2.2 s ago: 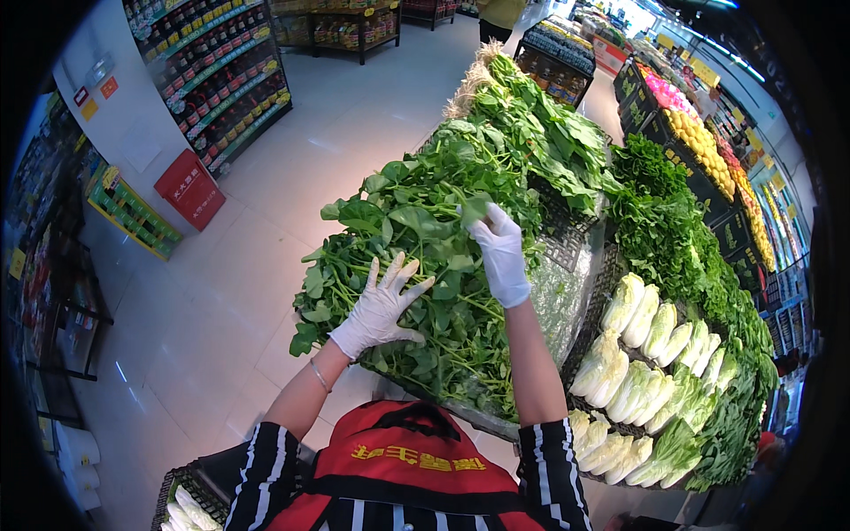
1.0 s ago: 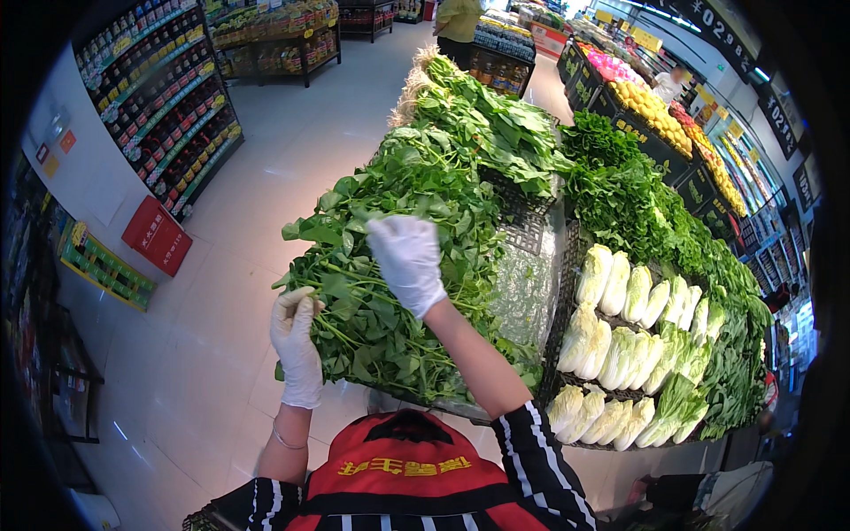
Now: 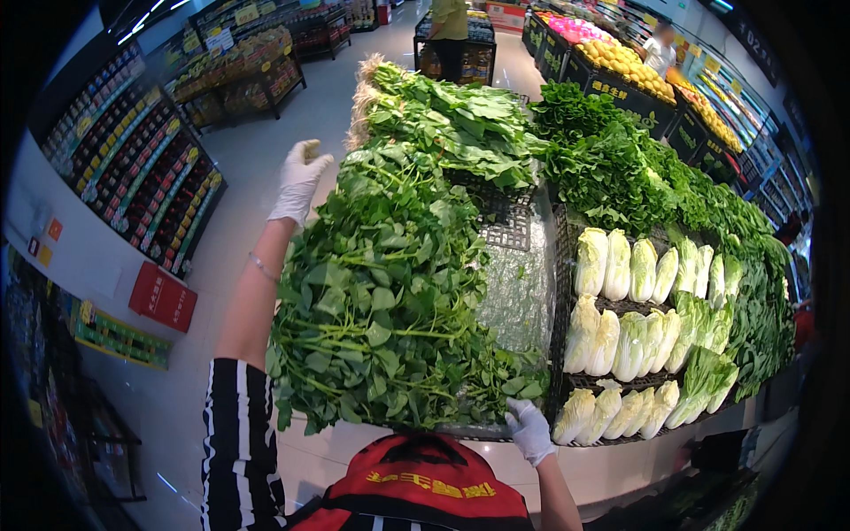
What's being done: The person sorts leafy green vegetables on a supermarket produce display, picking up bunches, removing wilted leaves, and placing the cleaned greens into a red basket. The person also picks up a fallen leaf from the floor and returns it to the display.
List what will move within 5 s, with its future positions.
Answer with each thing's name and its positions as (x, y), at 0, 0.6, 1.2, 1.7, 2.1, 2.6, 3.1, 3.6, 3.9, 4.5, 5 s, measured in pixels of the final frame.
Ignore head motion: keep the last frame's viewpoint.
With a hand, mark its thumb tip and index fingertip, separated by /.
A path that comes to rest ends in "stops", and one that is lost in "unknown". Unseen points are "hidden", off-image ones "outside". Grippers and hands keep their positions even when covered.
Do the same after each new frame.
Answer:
small leafy sprig: hidden (325, 146) (392, 239) (393, 281) hidden hidden hidden hidden hidden hidden hidden
left hand: (333, 159)/(322, 143) (321, 133)/(321, 135) (372, 240)/(378, 233) (350, 352)/(345, 341) (351, 360)/(338, 342) (375, 289)/(351, 251) (348, 278)/(338, 238) (363, 278)/(354, 237) (374, 285)/(375, 246) (335, 284)/(344, 266) (327, 295)/(338, 278)
right hand: (507, 417)/(509, 401) (494, 410)/(493, 401) (386, 257)/(386, 246) (395, 273)/(388, 277) (344, 319)/(333, 289) (498, 386)/(497, 373) (381, 283)/(371, 277) (379, 274)/(383, 277) (388, 284)/(393, 282) (505, 333)/(507, 331) (436, 337)/(446, 340)

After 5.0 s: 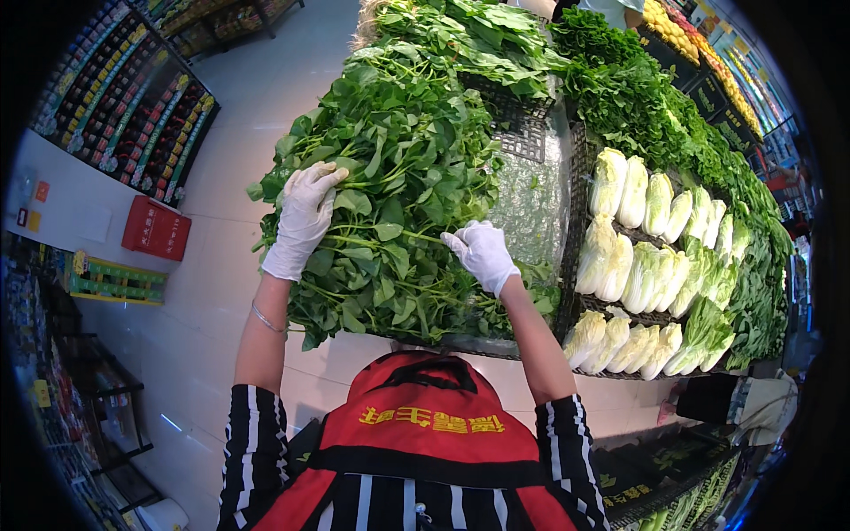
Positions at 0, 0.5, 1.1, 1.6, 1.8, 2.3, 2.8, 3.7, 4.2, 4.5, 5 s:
long-stemmed leafy sprig: (392, 234) (411, 237) (410, 216) (402, 233) (402, 233) (402, 233) (402, 233) (402, 233) (402, 233) (402, 233) hidden
left hand: (330, 188)/(343, 167) (410, 244)/(419, 228) (399, 224)/(400, 213) (362, 260)/(367, 242) (328, 324)/(329, 318) (343, 327)/(344, 324) (349, 325)/(344, 312) (325, 280)/(310, 276) (272, 316)/(265, 312) (228, 207)/(214, 193) (413, 65)/(411, 41)
right hand: (448, 238)/(458, 243) (447, 243)/(447, 250) (507, 284)/(510, 281) (458, 292)/(459, 286) (466, 312)/(468, 309) (378, 329)/(386, 320) (396, 316)/(400, 308) (354, 286)/(328, 268) (386, 322)/(369, 299) (384, 288)/(362, 263) (390, 242)/(376, 222)

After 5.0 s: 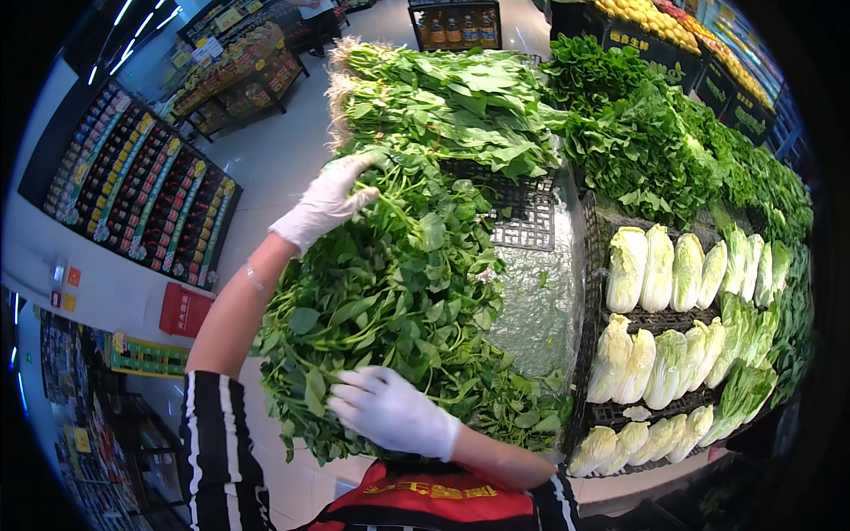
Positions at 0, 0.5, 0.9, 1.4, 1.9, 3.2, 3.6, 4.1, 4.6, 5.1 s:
handful of loose leaf scraps: (526, 414) (526, 414) (526, 414) (526, 414) (526, 414) (526, 414) (526, 414) (513, 419) (512, 427) (520, 425)
bunch of sweet potato greens: (405, 192) (400, 217) (390, 206) (397, 213) (401, 205) (401, 199) (423, 197) (412, 201) stops
left hand: (370, 192)/(366, 157) (356, 241)/(369, 217) (348, 257)/(364, 230) (341, 258)/(359, 236) (356, 213)/(348, 205) (389, 242)/(393, 225) (387, 215)/(390, 194) (447, 343)/(438, 329) (501, 438)/(498, 411) (524, 432)/(510, 405)
right hand: (355, 418)/(340, 400) (449, 266)/(447, 255) (401, 226)/(397, 210) (414, 246)/(406, 230) (512, 325)/(508, 315) (421, 220)/(423, 207) (547, 296)/(549, 278) (489, 403)/(519, 357) (501, 437)/(515, 406) (515, 449)/(532, 408)

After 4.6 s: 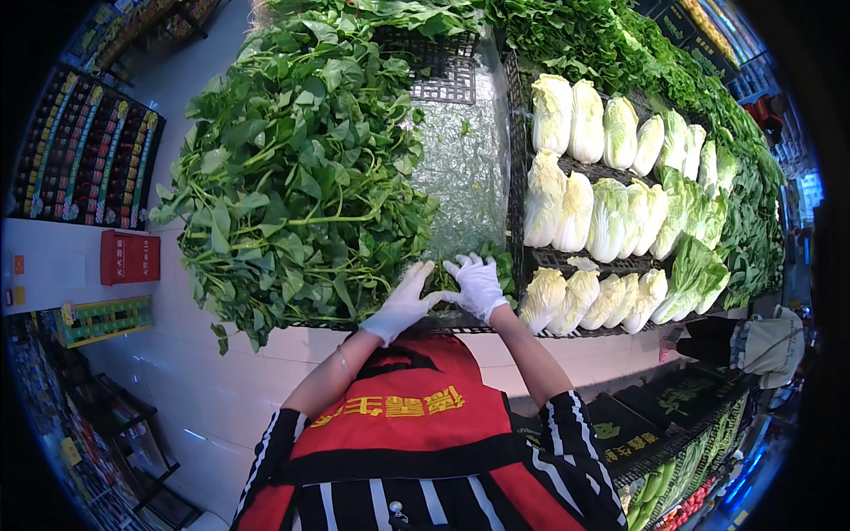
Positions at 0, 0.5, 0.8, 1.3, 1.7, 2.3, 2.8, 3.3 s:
handful of loose leaf scraps: (449, 281) (457, 282) (447, 291) (449, 289) (444, 296) (425, 298) (440, 274) (377, 273)
left hand: (438, 292)/(431, 263) (463, 289)/(444, 264) (454, 264)/(442, 260) (435, 255)/(427, 249) (433, 272)/(419, 255) (440, 271)/(433, 261) (442, 263)/(440, 243) (360, 265)/(375, 244)
right hand: (439, 296)/(449, 261) (456, 311)/(469, 265) (439, 287)/(447, 269) (444, 265)/(448, 237) (473, 301)/(479, 284) (429, 285)/(429, 281) (455, 263)/(456, 250) (452, 261)/(460, 244)

